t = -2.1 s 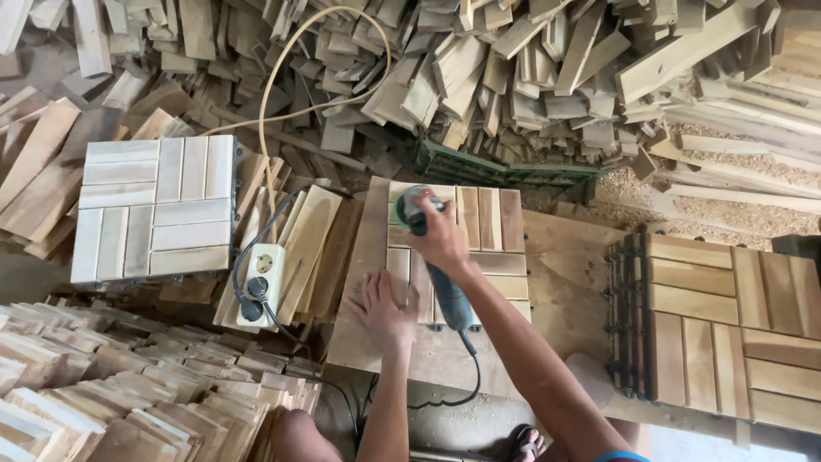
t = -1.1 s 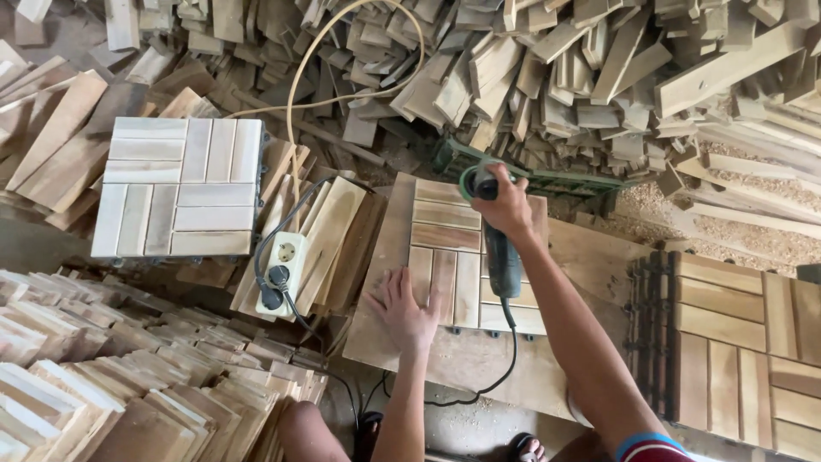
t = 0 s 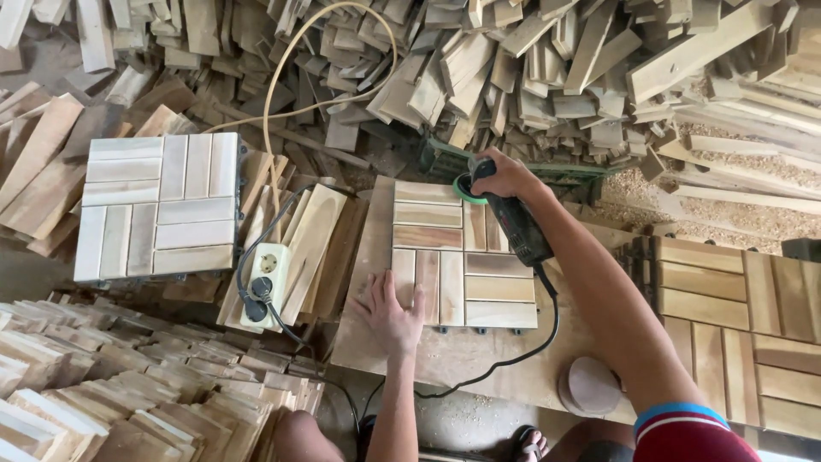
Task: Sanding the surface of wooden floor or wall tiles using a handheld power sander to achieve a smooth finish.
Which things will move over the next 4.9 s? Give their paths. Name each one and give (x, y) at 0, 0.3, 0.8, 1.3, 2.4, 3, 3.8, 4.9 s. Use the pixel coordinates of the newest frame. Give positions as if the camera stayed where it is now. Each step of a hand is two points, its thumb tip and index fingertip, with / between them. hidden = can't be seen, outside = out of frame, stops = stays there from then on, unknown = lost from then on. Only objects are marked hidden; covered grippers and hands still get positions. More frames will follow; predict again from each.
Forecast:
dark handheld power sander with green pad: (509, 213) (525, 216) (545, 221) (554, 225) (447, 219) (467, 218) (486, 219) (514, 224)
right hand: (470, 194)/(478, 158) (486, 194)/(496, 159) (509, 194)/(521, 162) (518, 198)/(535, 165) (408, 199)/(409, 161) (428, 198)/(432, 160) (446, 201)/(452, 162) (475, 203)/(481, 164)

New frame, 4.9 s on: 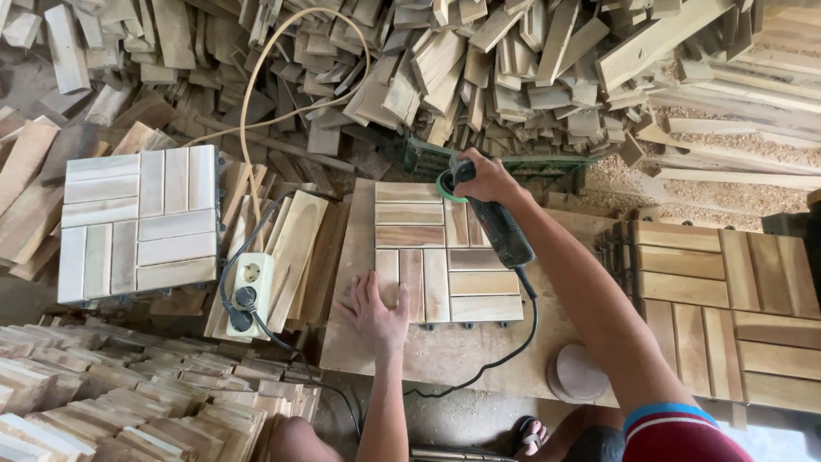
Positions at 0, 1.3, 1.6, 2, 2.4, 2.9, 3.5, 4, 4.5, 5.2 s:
dark handheld power sander with green pad: (493, 216) (518, 214) (529, 214) (537, 215) (535, 242) (538, 296) (549, 354) (555, 379) (566, 365) (532, 300)
square slatted wooden deck tile: (446, 249) (447, 249) (447, 249) (446, 249) (447, 249) (449, 252) (448, 249) (448, 252) (454, 255) (463, 298)
left hand: (404, 288)/(376, 274) (404, 288)/(376, 275) (403, 288)/(375, 275) (404, 287)/(375, 275) (402, 289)/(374, 276) (403, 291)/(375, 276) (409, 271)/(368, 249) (428, 257)/(414, 190) (438, 262)/(394, 201) (451, 368)/(399, 337)
right hand: (453, 198)/(457, 158) (481, 191)/(490, 155) (495, 191)/(505, 157) (504, 190)/(519, 158) (512, 207)/(537, 182) (513, 263)/(536, 230) (524, 314)/(546, 277) (538, 342)/(552, 303) (549, 326)/(562, 287) (496, 273)/(494, 229)

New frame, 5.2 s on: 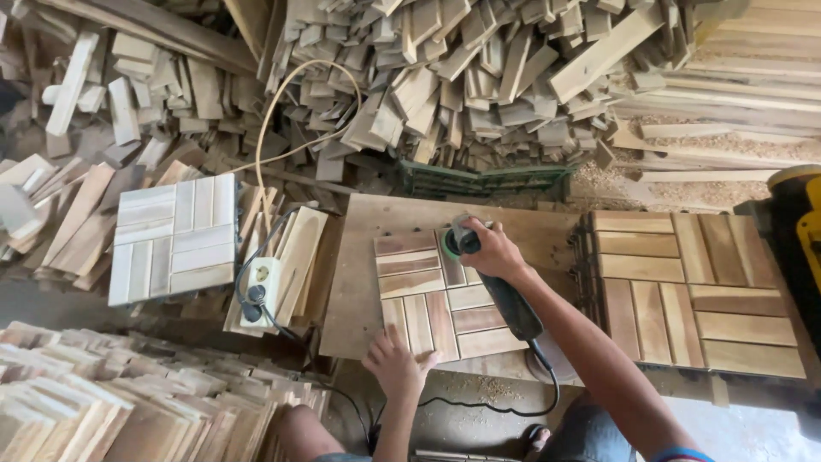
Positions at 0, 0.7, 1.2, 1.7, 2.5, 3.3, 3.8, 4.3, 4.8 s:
dark handheld power sander with green pad: (498, 281) (410, 253) (421, 248) (457, 243) (509, 239) (415, 255) (467, 249) (509, 244) (470, 249)
left hand: (439, 355)/(390, 326) (443, 356)/(393, 309) stops
right hand: (463, 258)/(461, 222) (376, 247)/(373, 214) (384, 242)/(383, 210) (422, 232)/(424, 204) (479, 221)/(488, 194) (379, 249)/(376, 216) (433, 239)/(436, 207) (477, 230)/(487, 200) (437, 237)/(442, 206)

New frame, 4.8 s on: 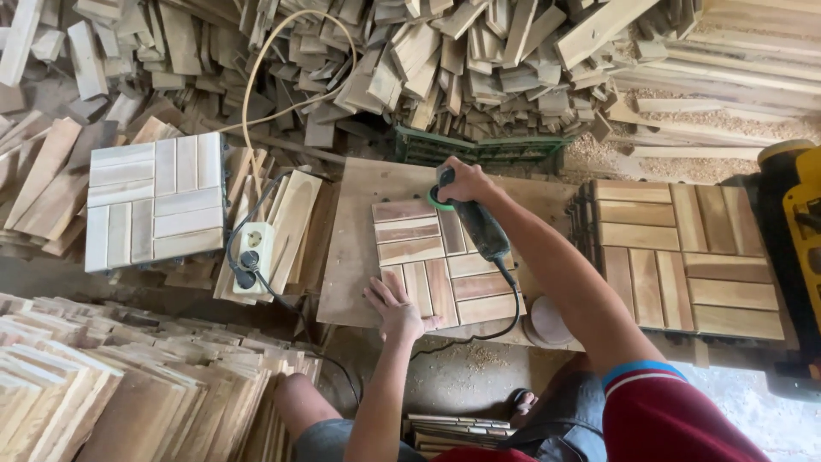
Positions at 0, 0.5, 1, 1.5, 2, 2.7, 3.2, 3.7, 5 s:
dark handheld power sander with green pad: (471, 214) (422, 227) (480, 218) (518, 222) (551, 238) (546, 242) (467, 233) (419, 236) (502, 227)
square slatted wooden deck tile: (446, 258) (446, 257) (445, 257) (445, 258) (449, 259) (437, 245) (457, 271) stops
left hand: (442, 321)/(390, 275) (443, 320)/(389, 274) (438, 319)/(389, 276) (439, 324)/(388, 276) (435, 273)/(415, 217) (394, 250)/(368, 227) (419, 305)/(384, 290) (437, 329)/(401, 279) (443, 329)/(400, 278)
right hand: (438, 201)/(444, 170) (385, 214)/(382, 179) (448, 202)/(451, 169) (493, 196)/(500, 166) (525, 208)/(539, 179) (514, 214)/(524, 179) (431, 218)/(430, 179) (380, 229)/(378, 192) (464, 214)/(468, 182)

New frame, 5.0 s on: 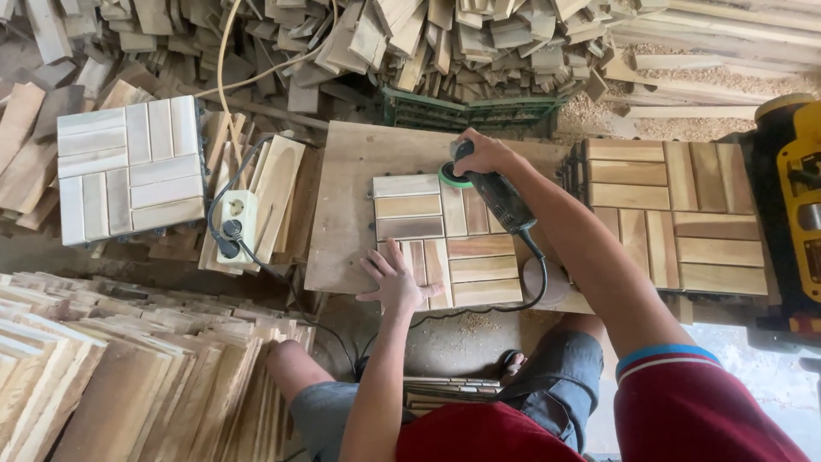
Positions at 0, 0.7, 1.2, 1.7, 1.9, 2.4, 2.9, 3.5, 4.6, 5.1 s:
dark handheld power sander with green pad: (493, 187) (528, 188) (523, 190) (423, 202) (415, 202) (485, 196) (546, 201) (565, 207) (391, 207) (429, 195)
square slatted wooden deck tile: (445, 237) (446, 237) (445, 238) (444, 240) (445, 239) (445, 239) (447, 239) (450, 234) (428, 240) (430, 240)
left hand: (434, 291)/(389, 242) (434, 294)/(389, 241) (438, 292)/(388, 241) (425, 300)/(389, 243) (425, 297)/(390, 241) (430, 293)/(389, 241) (437, 281)/(397, 228) (446, 233)/(422, 171) (409, 273)/(359, 265) (410, 272)/(360, 266)
right hand: (453, 174)/(458, 141) (493, 170)/(504, 139) (487, 171)/(499, 140) (381, 191)/(382, 153) (372, 194)/(371, 156) (446, 178)/(448, 144) (514, 176)/(523, 145) (528, 175)/(540, 145) (349, 201)/(341, 163) (381, 187)/(381, 152)

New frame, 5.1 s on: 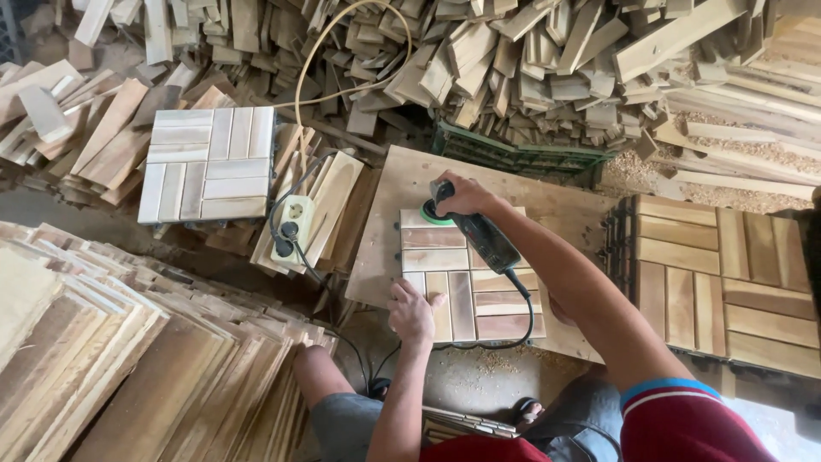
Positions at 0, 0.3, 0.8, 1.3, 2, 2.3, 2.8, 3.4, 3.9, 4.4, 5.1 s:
dark handheld power sander with green pad: (476, 227) (511, 231) (543, 227) (452, 235) (522, 232) (553, 232) (569, 245) (558, 236) (565, 252) (563, 262) (567, 264)
left hand: (445, 298)/(399, 285) (445, 300)/(399, 284) (445, 302)/(397, 287) (444, 301)/(398, 287) (445, 299)/(397, 286) (445, 299)/(396, 285) (442, 299)/(398, 288) (440, 299)/(393, 284) (441, 301)/(396, 286) (441, 321)/(397, 299) (410, 283)/(374, 275)
right hand: (432, 213)/(435, 181) (475, 211)/(478, 181) (513, 206)/(524, 178) (407, 224)/(409, 187) (486, 214)/(491, 181) (522, 214)/(533, 182) (551, 215)/(574, 196) (595, 238)/(557, 219) (585, 289)/(553, 288) (555, 339)/(577, 317) (496, 304)/(526, 280)

